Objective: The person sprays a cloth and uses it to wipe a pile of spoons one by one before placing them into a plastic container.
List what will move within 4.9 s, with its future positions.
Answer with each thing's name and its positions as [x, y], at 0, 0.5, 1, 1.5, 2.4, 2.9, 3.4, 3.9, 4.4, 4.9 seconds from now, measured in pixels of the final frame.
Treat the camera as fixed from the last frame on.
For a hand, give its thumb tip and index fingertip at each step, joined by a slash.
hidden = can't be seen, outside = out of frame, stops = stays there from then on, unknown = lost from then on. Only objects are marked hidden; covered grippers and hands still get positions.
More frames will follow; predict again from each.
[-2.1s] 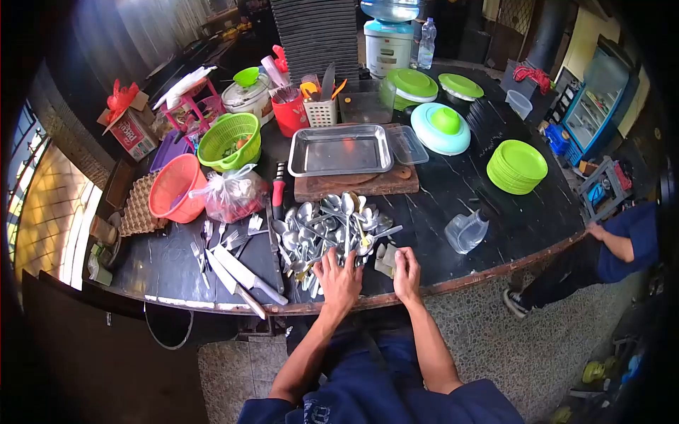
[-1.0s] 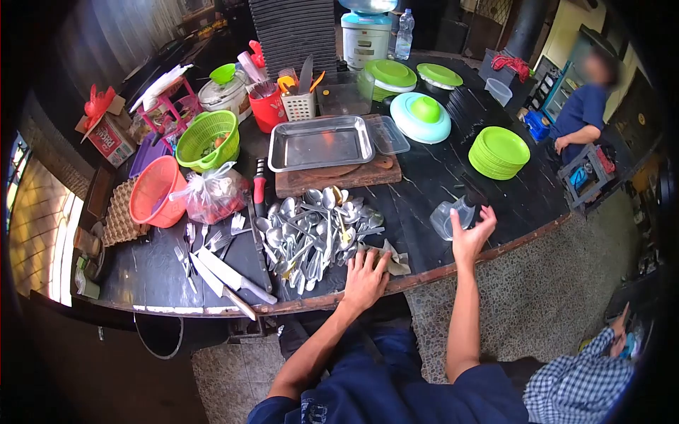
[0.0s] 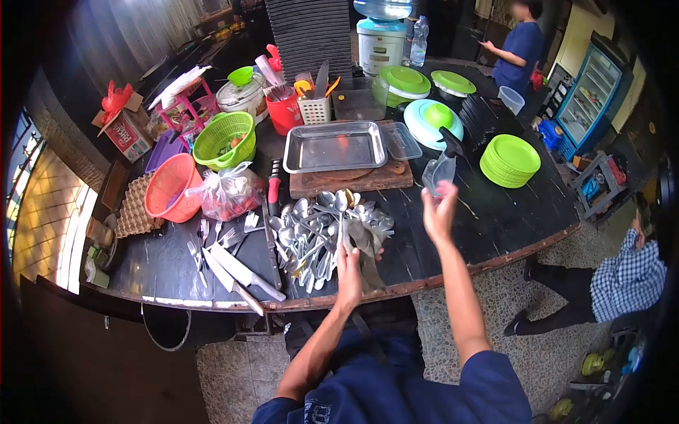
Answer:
grey-beige cloth: [364, 250] [343, 249] [362, 275] [309, 212] [330, 235] [306, 124] [329, 225] [322, 230] [346, 241] [338, 235]
left hand: [356, 248]/[359, 237] [319, 247]/[323, 226] [334, 242]/[309, 197] [259, 195]/[258, 195] [265, 230]/[269, 205] [212, 146]/[219, 119] [248, 198]/[253, 199] [253, 220]/[285, 200] [296, 246]/[298, 221] [272, 232]/[266, 209]
right hand: [425, 190]/[441, 183] [356, 248]/[364, 220] [330, 223]/[329, 207] [344, 259]/[347, 215] [380, 215]/[376, 201] [408, 99]/[387, 76] [391, 204]/[382, 187] [387, 189]/[377, 179] [390, 218]/[383, 194] [394, 200]/[399, 174]

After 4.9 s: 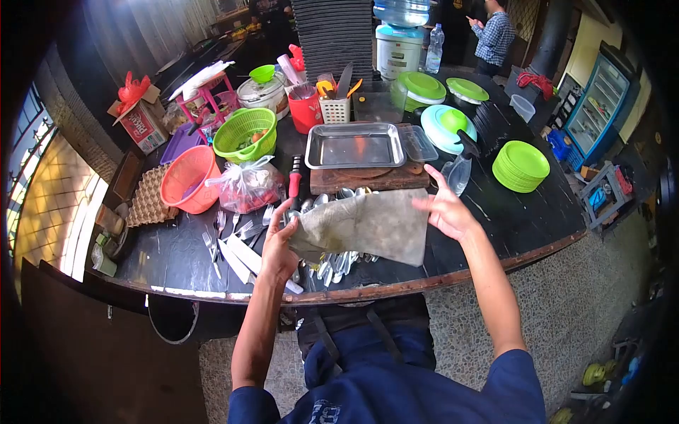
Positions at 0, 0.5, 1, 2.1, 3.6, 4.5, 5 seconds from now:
grey-beige cloth: [363, 226] [368, 223] [356, 235] [358, 209] [382, 267] [361, 244] [377, 252]
left hand: [298, 221]/[293, 198] [304, 222]/[308, 198] [304, 224]/[310, 211] [263, 200]/[267, 193] [378, 224]/[372, 207] [326, 206]/[319, 212] [337, 228]/[333, 227]
right hand: [418, 194]/[422, 171] [430, 188]/[424, 181] [417, 219]/[407, 211] [447, 183]/[443, 173] [365, 211]/[373, 179] [383, 237]/[390, 232] [406, 235]/[415, 217]

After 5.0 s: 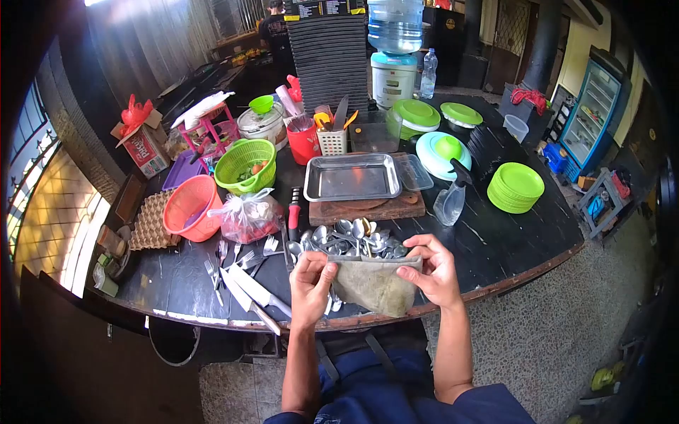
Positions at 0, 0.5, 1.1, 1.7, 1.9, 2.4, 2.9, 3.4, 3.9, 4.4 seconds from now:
grey-beige cloth: [373, 283] [379, 276] [383, 280] [393, 309] [393, 350] [398, 293] [439, 282] [448, 274] stops
left hand: [334, 263]/[330, 262] [349, 269]/[350, 261] [353, 277]/[364, 254] [361, 317]/[378, 293] [384, 339]/[390, 327] [381, 279]/[400, 270] [389, 296]/[389, 289] [377, 300]/[375, 295] [375, 296]/[372, 292] [374, 298]/[371, 290]
right hand: [399, 268]/[407, 251] [409, 264]/[411, 262] [411, 259]/[410, 257] [422, 302]/[420, 281] [422, 341]/[412, 323] [416, 269]/[416, 271] [449, 253]/[449, 257] [404, 203]/[406, 195] [367, 136]/[375, 123] [374, 128]/[379, 127]

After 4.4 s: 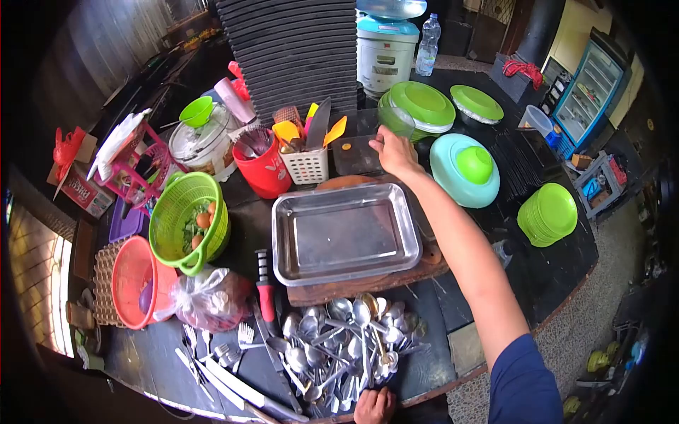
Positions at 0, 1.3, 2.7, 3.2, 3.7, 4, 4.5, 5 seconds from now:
grey-beige cloth: [467, 348] [467, 348] [467, 348] [496, 346] [525, 324] [539, 343] [541, 369] [549, 383]
clear rectangular plastic container: [371, 138] [470, 84] [471, 394] [481, 397] [487, 383] [488, 391] stops
left hand: [389, 394]/[385, 388] [390, 394]/[386, 397] [447, 414]/[440, 389] [458, 416]/[447, 389] [466, 398]/[450, 376] [394, 387]/[382, 379] [360, 334]/[352, 330] [369, 365]/[367, 359]
right hand: [372, 141]/[379, 137] [487, 99]/[472, 94] [495, 348]/[517, 322] [495, 343]/[499, 334] [537, 322]/[531, 310] [554, 344]/[548, 330] [560, 367]/[553, 349] [567, 382]/[565, 358]

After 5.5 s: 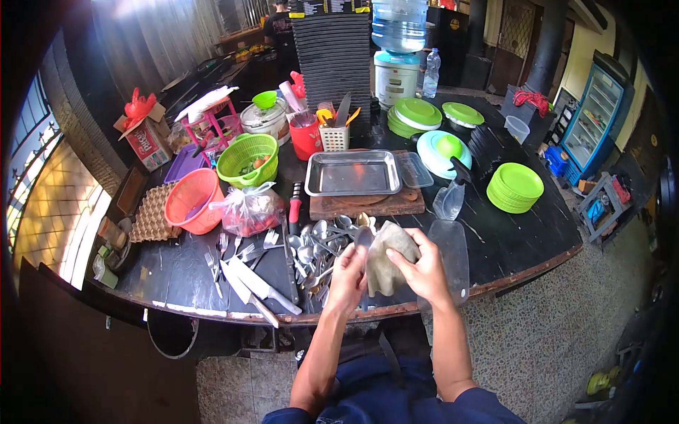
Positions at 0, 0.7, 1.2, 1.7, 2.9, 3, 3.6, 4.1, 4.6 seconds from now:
grey-beige cloth: [389, 258] [381, 280] [374, 282] [373, 278] [408, 277] [392, 274] [358, 260] [388, 255] [367, 282]
clear rectangular plastic container: [448, 265] [448, 265] [439, 249] [439, 240] stops
metal spoon: [362, 245] [363, 287] [363, 314] [366, 319] [361, 282] [364, 284] [356, 281] [368, 275] [368, 273]
left hand: [363, 249]/[369, 246] [374, 285]/[371, 273] [374, 280]/[370, 271] [377, 280]/[373, 270] [359, 275]/[371, 271] [363, 282]/[370, 276] [359, 280]/[363, 276] [368, 288]/[377, 285] [364, 290]/[360, 289]
right hand: [388, 252]/[395, 236] [399, 282]/[416, 253] [431, 264]/[469, 228] [369, 306]/[386, 258] [411, 273]/[412, 261] [399, 277]/[403, 260] [371, 280]/[360, 267] [400, 252]/[395, 236] [368, 280]/[369, 278]

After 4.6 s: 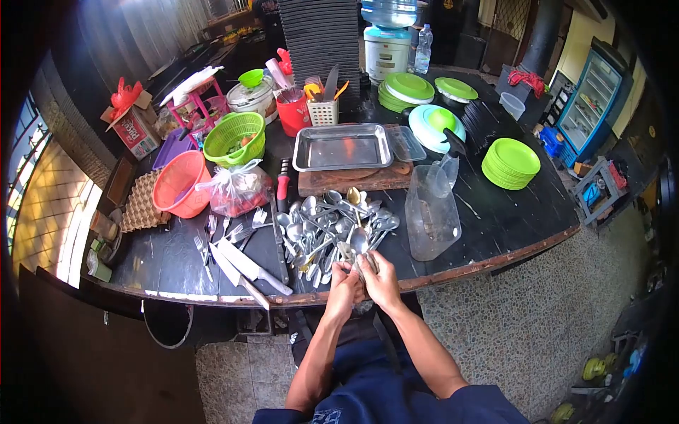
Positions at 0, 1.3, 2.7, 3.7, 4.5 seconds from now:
grey-beige cloth: [358, 259] [364, 243] [364, 279] [355, 270] [357, 242]
metal spoon: [359, 249] [361, 280] [334, 244] [336, 241] [351, 248]
left hand: [355, 267]/[351, 266] [337, 236]/[360, 239] [326, 230]/[330, 231] [320, 229]/[332, 231] [351, 242]/[357, 236]
right hand: [359, 257]/[360, 255] [370, 256]/[364, 240] [357, 287]/[360, 273] [365, 280]/[360, 265] [367, 251]/[361, 232]

